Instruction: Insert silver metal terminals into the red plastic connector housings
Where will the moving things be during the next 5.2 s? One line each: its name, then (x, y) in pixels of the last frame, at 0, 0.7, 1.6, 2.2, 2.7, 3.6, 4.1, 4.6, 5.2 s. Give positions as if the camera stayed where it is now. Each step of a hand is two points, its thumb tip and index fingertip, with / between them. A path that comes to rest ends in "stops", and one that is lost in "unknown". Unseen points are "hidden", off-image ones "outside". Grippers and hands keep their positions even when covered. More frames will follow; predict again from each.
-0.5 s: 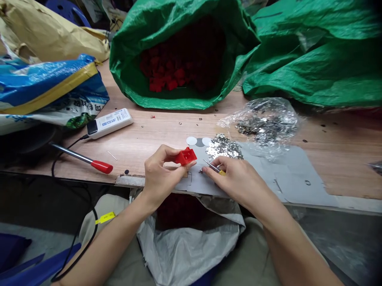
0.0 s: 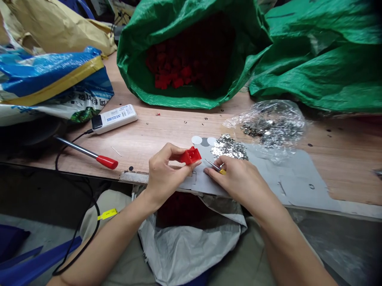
red plastic connector housing: (191, 156) (199, 164) (200, 166) (201, 167) (204, 172) (197, 167) stops
small yellow-handled screwdriver: (219, 170) (232, 161) (217, 160) (226, 159) (233, 171) (227, 158) (233, 164) (230, 164) (227, 162)
small metal terminal: (210, 166) (213, 159) hidden hidden hidden hidden hidden hidden hidden
left hand: (199, 163)/(184, 155) (200, 168)/(198, 161) (204, 172)/(197, 162) (204, 172)/(198, 163) (208, 184)/(197, 169) (203, 175)/(201, 164) stops
right hand: (209, 169)/(216, 171) (215, 161)/(220, 167) (207, 162)/(205, 164) (212, 160)/(212, 173) (219, 168)/(211, 169) (220, 160)/(219, 162) (222, 166)/(226, 171) (222, 165)/(222, 166) (214, 163)/(210, 166)

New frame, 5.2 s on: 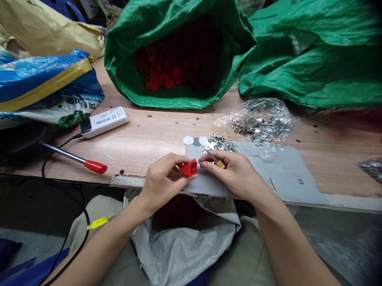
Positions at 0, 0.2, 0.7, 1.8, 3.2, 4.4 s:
small yellow-handled screwdriver: (216, 160) (215, 161) (212, 163) (210, 177) stops
left hand: (193, 175)/(192, 164) (193, 175)/(195, 163) (196, 178)/(195, 163) (198, 182)/(196, 168) stops
right hand: (204, 163)/(200, 165) (201, 164)/(199, 160) (198, 166)/(198, 159) (209, 175)/(206, 181) (211, 176)/(198, 178) (207, 175)/(203, 180)

